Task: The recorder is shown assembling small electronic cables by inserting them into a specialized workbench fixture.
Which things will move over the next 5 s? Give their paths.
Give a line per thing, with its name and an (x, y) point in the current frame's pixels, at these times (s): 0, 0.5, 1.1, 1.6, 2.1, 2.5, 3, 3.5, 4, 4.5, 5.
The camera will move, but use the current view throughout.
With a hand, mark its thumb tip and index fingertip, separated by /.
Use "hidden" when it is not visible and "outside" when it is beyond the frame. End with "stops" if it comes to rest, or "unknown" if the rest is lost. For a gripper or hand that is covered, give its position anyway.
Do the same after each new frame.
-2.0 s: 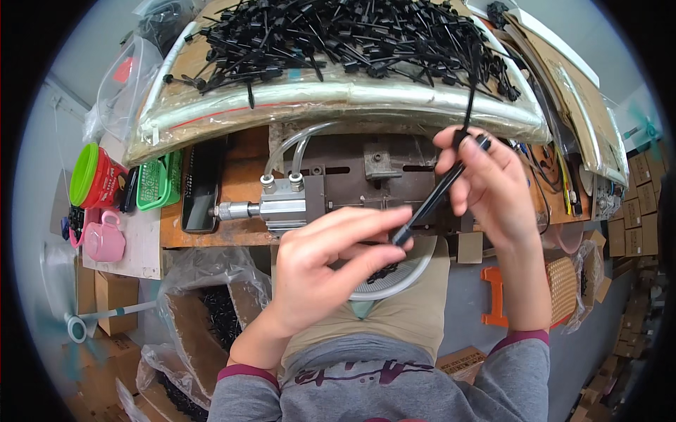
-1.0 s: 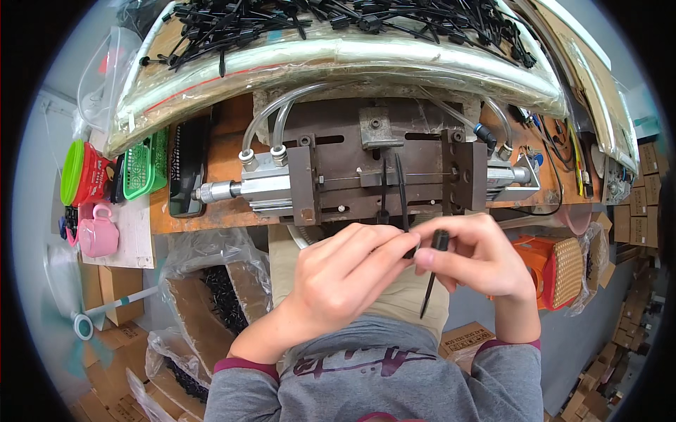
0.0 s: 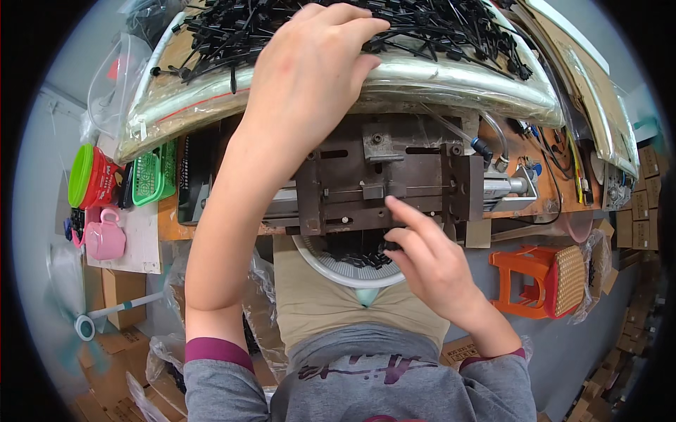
black cable with plug: hidden (354, 62) (386, 184) (387, 183) hidden hidden hidden hidden hidden hidden hidden
black cable with plug: hidden hidden hidden hidden (420, 160) (375, 192) (385, 183) (385, 197) hidden hidden hidden
black cable with plug: hidden hidden hidden hidden (433, 150) (503, 168) (505, 206) (425, 231) (385, 183) hidden hidden
black cable with plug: hidden hidden hidden hidden (443, 167) (508, 166) (512, 206) (435, 222) (476, 218) (431, 219) (384, 181)
left hand: (372, 57)/(380, 26) (338, 110)/(350, 77) (384, 252)/(384, 235) (398, 245)/(395, 221) (395, 229)/(409, 201) (378, 256)/(383, 240) (376, 253)/(382, 230) (408, 275)/(412, 245) (386, 249)/(389, 229) (399, 178)/(402, 151) (351, 13)/(354, 7)
right hand: (397, 252)/(397, 238) (394, 225)/(404, 198) (354, 44)/(360, 26) outside/(407, 1) (406, 169)/(400, 176) (486, 160)/(470, 146) (487, 188)/(479, 163) (420, 237)/(418, 207) (457, 216)/(461, 185) (422, 253)/(432, 231) (396, 245)/(394, 232)

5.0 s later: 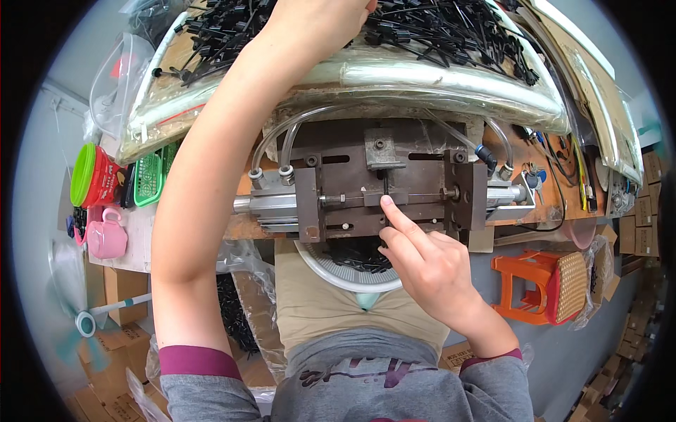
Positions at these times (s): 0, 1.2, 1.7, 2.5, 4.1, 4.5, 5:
black cable with plug: hidden hidden hidden (405, 217) (385, 198) hidden hidden
black cable with plug: hidden hidden hidden (418, 237) (452, 230) (425, 228) (386, 186)
left hand: (352, 13)/(356, 8) (366, 263)/(369, 227) (387, 255)/(384, 238) (397, 265)/(398, 225) (395, 267)/(398, 241) (401, 295)/(407, 268) (378, 254)/(383, 238)
right hand: (396, 252)/(394, 240) (400, 44)/(400, 20) outside (423, 261)/(418, 240) (444, 254)/(444, 232) (419, 253)/(417, 229) (445, 237)/(460, 214)

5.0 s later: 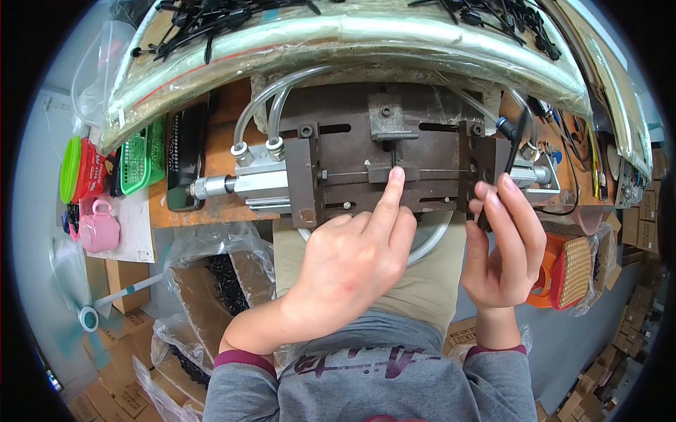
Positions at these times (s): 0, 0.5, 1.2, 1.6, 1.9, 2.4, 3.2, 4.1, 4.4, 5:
black cable with plug: (510, 164) (396, 184) (396, 189) hidden hidden hidden hidden hidden hidden hidden
black cable with plug: hidden hidden (372, 23) (386, 164) (393, 156) (393, 155) hidden hidden hidden hidden
black cable with plug: hidden hidden hidden hidden hidden hidden hidden (399, 198) (394, 168) hidden
bunch of black cables: hidden hidden hidden hidden outside outside outside (543, 114) (539, 193) (447, 270)
left hand: (384, 235)/(390, 218) (394, 16)/outside (384, 93)/(388, 44) (383, 248)/(385, 231) (388, 232)/(390, 217) (392, 235)/(393, 218) (382, 169)/(377, 106) (400, 273)/(400, 239) (391, 237)/(394, 217) (414, 264)/(412, 224)
right hand: (460, 220)/(481, 196) (411, 241)/(411, 226) (458, 82)/(468, 58) outside outside outside outside (539, 111)/(525, 71) (521, 189)/(540, 152) (428, 270)/(423, 244)

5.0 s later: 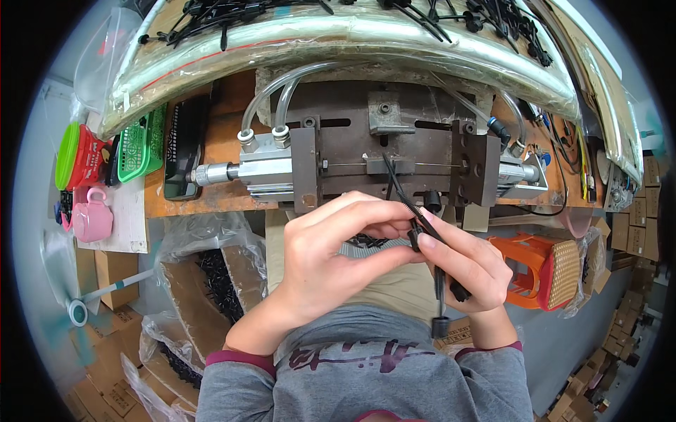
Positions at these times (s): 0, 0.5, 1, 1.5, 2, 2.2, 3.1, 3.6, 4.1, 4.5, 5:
black cable with plug: (401, 198) (390, 158) (390, 180) hidden hidden hidden hidden hidden hidden hidden hidden
black cable with plug: hidden hidden (440, 241) (390, 155) (388, 191) hidden hidden hidden hidden hidden hidden
black cable with plug: hidden hidden hidden hidden (426, 232) (391, 168) hidden hidden hidden hidden hidden
bunch of black cables: (441, 258) (506, 227) (484, 207) (508, 217) (459, 235) (489, 214) (504, 196) (419, 194) (386, 154) hidden hidden
bunch of black cables: hidden hidden hidden hidden hidden hidden hidden hidden (461, 4) outside (351, 71)
left hand: (409, 253)/(408, 213) (381, 231)/(390, 211) (418, 290)/(422, 249) (387, 226)/(390, 207) (414, 284)/(422, 250) (390, 240)/(401, 215) (384, 230)/(392, 209) (406, 27)/(443, 9) (456, 2)/outside outside (373, 49)/(397, 67)
right hand: (423, 259)/(419, 232) (495, 220)/(480, 205) (489, 197)/(459, 183) (485, 210)/(493, 186) (447, 218)/(443, 184) (466, 206)/(472, 181) (461, 215)/(502, 155) (412, 238)/(418, 218) (387, 225)/(389, 204) (444, 143)/(481, 97) (410, 223)/(418, 201)

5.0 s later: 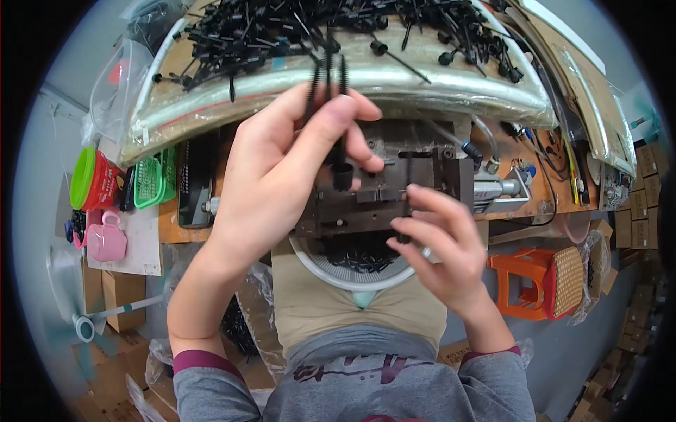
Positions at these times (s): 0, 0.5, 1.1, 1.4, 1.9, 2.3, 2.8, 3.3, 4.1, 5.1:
bunch of black cables: (333, 121) (300, 189) (309, 202) (312, 207) (353, 214) (353, 203) (380, 186) (379, 204) hidden hidden
black cable with plug: (408, 200) (379, 199) hidden hidden hidden hidden hidden hidden hidden hidden
black cable with plug: hidden hidden hidden hidden (395, 213) (379, 185) hidden hidden hidden hidden
black cable with plug: (399, 60) (399, 60) (399, 60) (399, 60) (399, 60) (399, 60) (401, 51) (426, 166) (373, 203) hidden
black cable with plug: hidden hidden hidden hidden hidden hidden hidden hidden (330, 72) (380, 180)
left hand: (348, 103)/(371, 112) (300, 184)/(326, 174) (328, 209)/(350, 199) (277, 192)/(349, 197) (381, 263)/(366, 189) (346, 261)/(343, 212) (379, 249)/(381, 232) (358, 139)/(346, 120) (332, 93)/(337, 63) (380, 246)/(381, 229)
right hand: (398, 242)/(402, 221) (388, 245)/(379, 223) (388, 253)/(387, 238) (385, 251)/(379, 225) (395, 261)/(392, 239) (386, 248)/(384, 230) (411, 54)/(421, 49) (408, 209)/(417, 185) (403, 129)/(404, 103) (415, 55)/(410, 42)

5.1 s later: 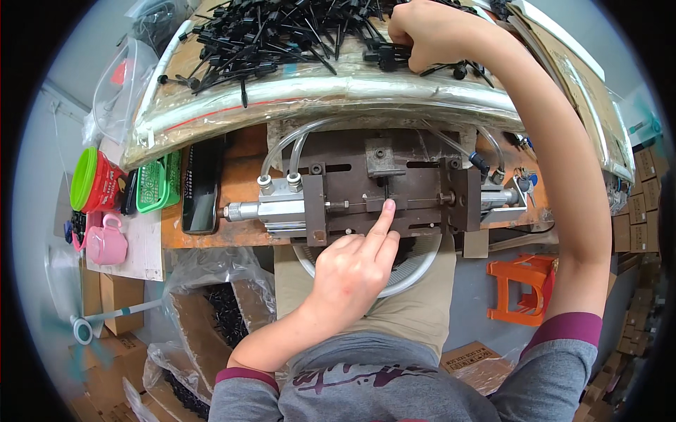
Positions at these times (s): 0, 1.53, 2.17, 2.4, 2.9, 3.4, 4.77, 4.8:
bunch of black cables: (396, 53) (413, 237) (462, 240) (446, 243) (476, 236) (452, 239) (481, 209) (474, 211)
left hand: (386, 255)/(387, 239) (383, 278)/(395, 246) (383, 259)/(390, 236) (392, 268)/(396, 239) (385, 271)/(386, 252) (405, 281)/(409, 249) (384, 262)/(390, 243) (384, 260)/(389, 242)
right hand: (423, 66)/(418, 53) (404, 236)/(396, 204) (443, 223)/(443, 203) (439, 236)/(437, 213) (443, 223)/(448, 208) (458, 228)/(448, 226) (466, 213)/(469, 190) (467, 214)/(469, 192)

